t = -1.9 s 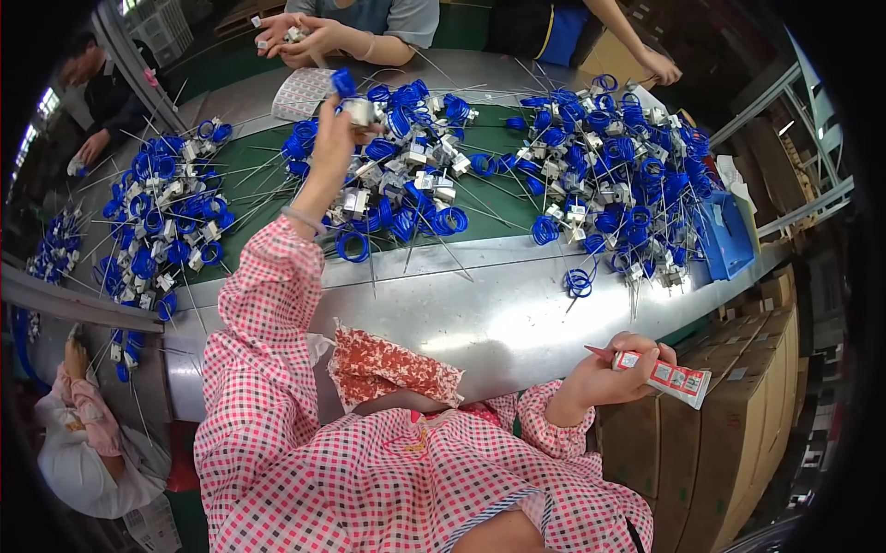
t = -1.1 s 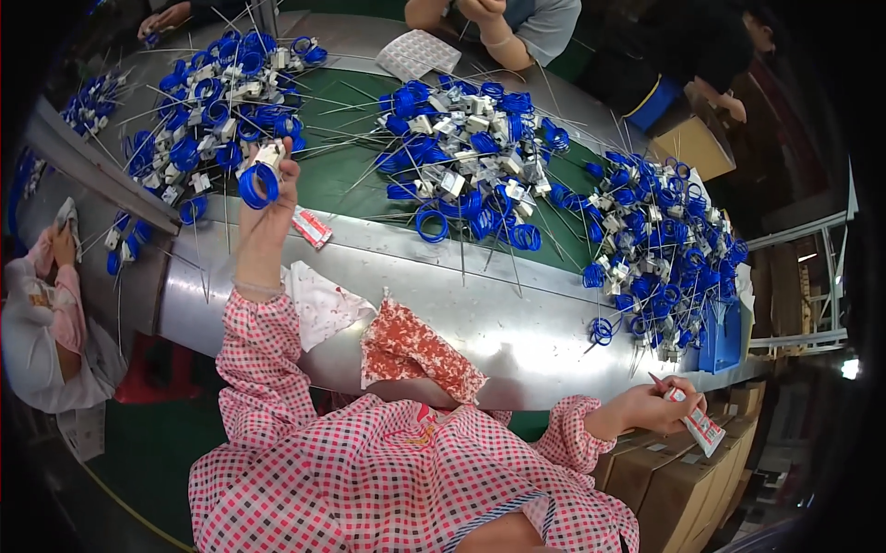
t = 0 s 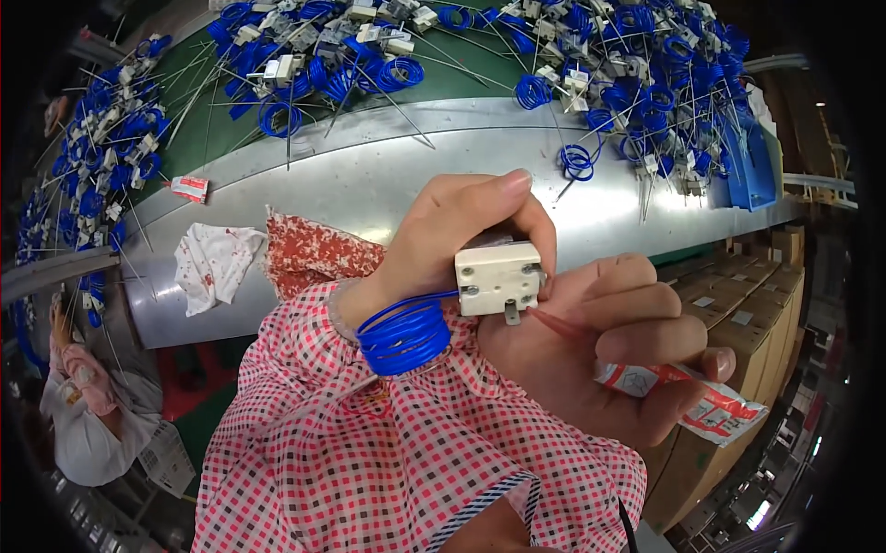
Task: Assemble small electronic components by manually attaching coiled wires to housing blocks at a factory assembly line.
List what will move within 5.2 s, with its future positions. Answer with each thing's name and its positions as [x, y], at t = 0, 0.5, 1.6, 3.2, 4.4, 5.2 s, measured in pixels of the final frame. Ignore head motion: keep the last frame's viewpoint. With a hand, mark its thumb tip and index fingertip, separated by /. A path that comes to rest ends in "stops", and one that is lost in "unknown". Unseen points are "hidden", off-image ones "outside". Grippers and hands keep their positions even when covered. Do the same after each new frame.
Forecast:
red and white glue tube: [674, 391] [649, 391] [667, 353] [692, 300] [700, 267] [670, 296]
white thermostat with blue coil: [487, 282] [465, 274] [508, 263] hidden hidden hidden
white thermostat with blue coil: hidden hidden hidden hidden [294, 75] [237, 197]
left hand: [515, 164]/[546, 260] [486, 159]/[526, 248] [522, 156]/[549, 251] unknown
right hand: [698, 403]/[729, 350] [674, 404]/[717, 326] [682, 377]/[718, 307] [699, 290]/[695, 278] [706, 237]/[694, 214] [693, 267]/[688, 215]

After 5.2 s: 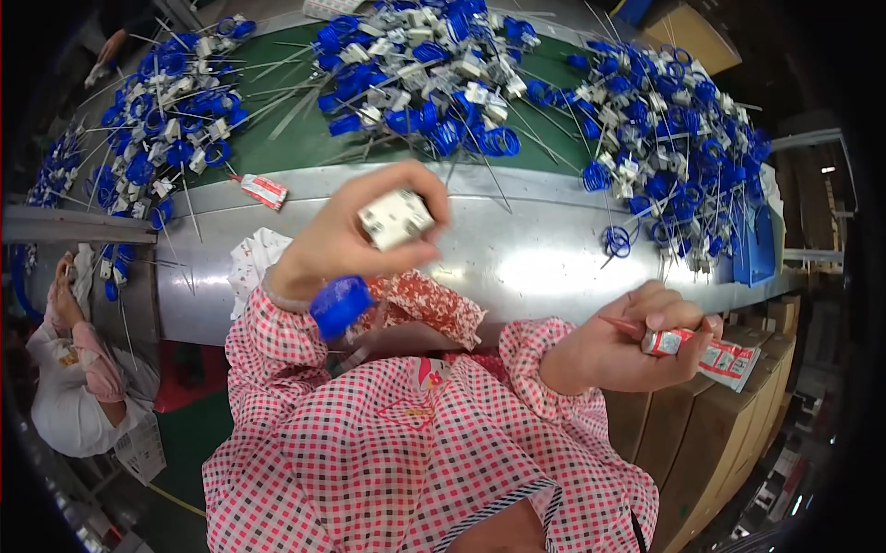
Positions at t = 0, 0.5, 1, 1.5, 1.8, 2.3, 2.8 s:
red and white glue tube: [696, 351] [674, 409] [674, 399] [667, 405] [667, 401] [668, 385] [653, 357]
white thermostat with blue coil: [389, 227] [533, 358] [543, 360] [542, 357] [539, 356] [533, 363] [514, 357]
left hand: [431, 260]/[438, 215] [549, 377]/[567, 359] [553, 381]/[577, 359] [547, 380]/[577, 355] [546, 380]/[572, 351] [544, 386]/[563, 360] [514, 394]/[553, 349]
right hand: [712, 333]/[712, 302] [701, 424]/[708, 376] [696, 433]/[704, 369] [686, 441]/[708, 368] [685, 439]/[703, 366] [697, 412]/[696, 344] [691, 376]/[683, 310]

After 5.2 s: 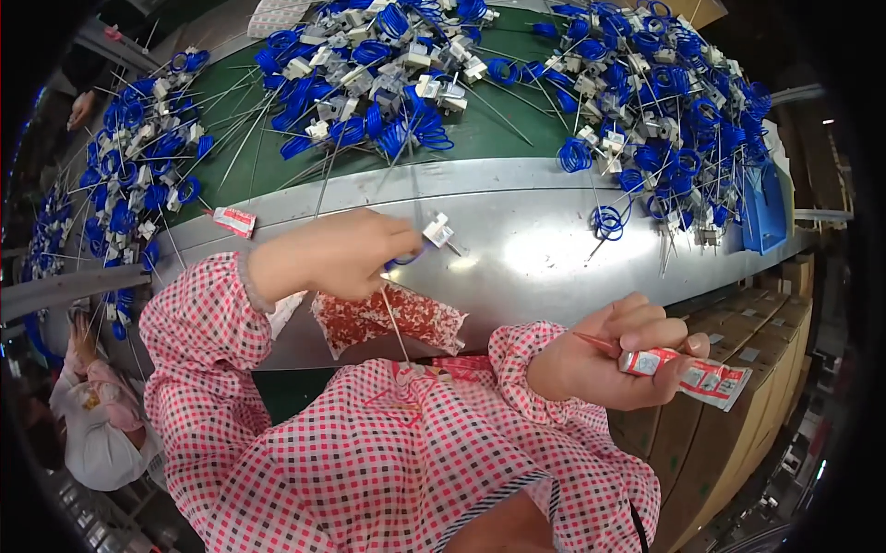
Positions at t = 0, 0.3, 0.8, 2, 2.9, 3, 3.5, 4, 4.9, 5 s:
red and white glue tube: [681, 372] [682, 379] [707, 378] [643, 460] [618, 435] [613, 432] [606, 443] [622, 425] [630, 417] [616, 397]
white thermostat with blue coil: [432, 235] [446, 252] [461, 170] [520, 359] [521, 358] [515, 355] [520, 356] [514, 349] [509, 359] [498, 346]
left hand: [388, 268]/[409, 248] [421, 249]/[450, 221] [460, 183]/[471, 127] [485, 380]/[536, 286] [485, 390]/[535, 306] [485, 384]/[529, 301] [491, 380]/[531, 299] [446, 377]/[523, 307] [446, 404]/[521, 328] [466, 379]/[526, 311]
right hand: [692, 361]/[695, 326] [690, 370]/[695, 338] [718, 361]/[713, 349] [671, 494]/[627, 448] [646, 473]/[586, 429] [650, 470]/[585, 428] [627, 510]/[581, 426] [646, 485]/[617, 412] [670, 453]/[640, 396] [658, 445]/[635, 377]

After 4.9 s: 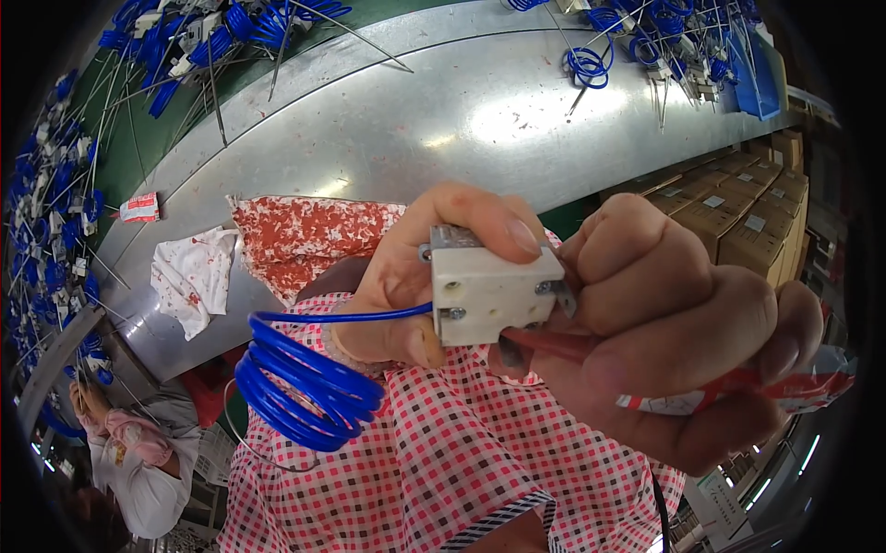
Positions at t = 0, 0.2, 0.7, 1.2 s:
red and white glue tube: [713, 388] [699, 363] [785, 249] [761, 228]
white thermostat with blue coil: [485, 292] [458, 273] [478, 149] hidden
left hand: [391, 395]/[495, 227] [404, 363]/[499, 193] [412, 146]/[484, 82] unknown
right hand: [760, 445]/[742, 365] [759, 457]/[745, 337] [792, 272]/[797, 209] [766, 228]/[766, 204]

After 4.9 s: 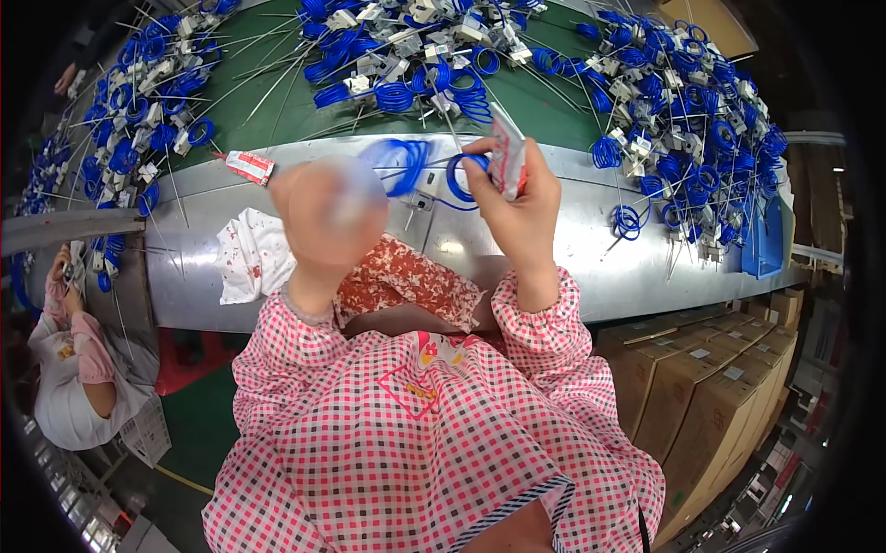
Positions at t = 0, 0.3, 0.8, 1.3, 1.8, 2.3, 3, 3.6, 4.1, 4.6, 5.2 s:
red and white glue tube: [508, 155] [523, 115] [693, 209] [715, 261] [708, 272] [663, 252] [612, 200] [725, 320] [711, 307] [701, 413] [692, 376]
white thermostat with blue coil: [357, 198] [269, 174] [242, 156] [329, 185] [387, 145] [531, 299] [514, 250] [505, 250] [543, 289] [560, 321] [557, 308]
white thermostat with blue coil: [435, 185] [449, 155] [443, 147] stops
left hand: [385, 199]/[337, 183] [268, 166]/[262, 149] [263, 167]/[231, 133] [303, 190]/[335, 125] [363, 118]/[427, 118] [530, 339]/[556, 258] [508, 267]/[509, 209] [513, 285]/[528, 243] [553, 330]/[597, 258] [579, 335]/[618, 277] [578, 347]/[600, 258]
right hand: [475, 164]/[483, 151] [488, 125]/[502, 116] [696, 186]/[665, 172] [736, 260]/[713, 242] [721, 242]/[710, 240] [670, 223]/[660, 204] [589, 172]/[593, 160] [738, 251]/[752, 264] [711, 227]/[731, 221] [726, 453]/[724, 385] [740, 399]/[718, 342]

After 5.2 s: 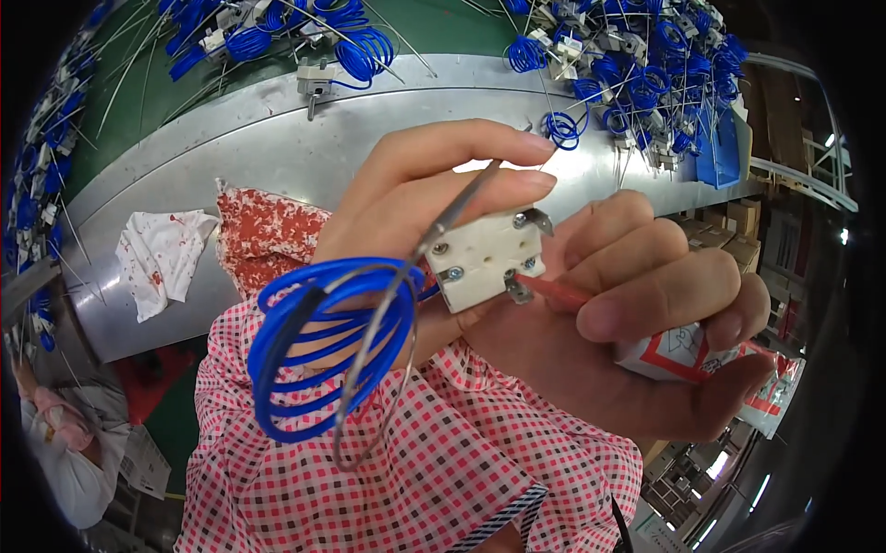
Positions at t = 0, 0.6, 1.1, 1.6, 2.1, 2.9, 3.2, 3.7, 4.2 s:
red and white glue tube: [699, 362] [388, 307] [481, 259] [549, 225] [770, 370] [472, 266] [430, 309] [446, 324] [463, 308]
white thermostat with blue coil: [478, 264] [245, 244] [249, 226] [231, 226] [393, 257] [226, 233] [250, 238] [253, 232] [253, 230]
left hand: [520, 314]/[537, 179] [265, 231]/[233, 203] [268, 215]/[240, 187] [265, 215]/[222, 183] [470, 261]/[426, 133] [261, 215]/[220, 190] [268, 223]/[240, 197] [271, 220]/[244, 194] [267, 220]/[246, 191]
right hand: [760, 390]/[747, 323] [356, 282]/[360, 265] [426, 254]/[434, 245] [483, 203]/[495, 205] [811, 355]/[817, 289] [435, 257]/[432, 224] [410, 291]/[384, 277] [428, 301]/[399, 290] [443, 299]/[423, 283]

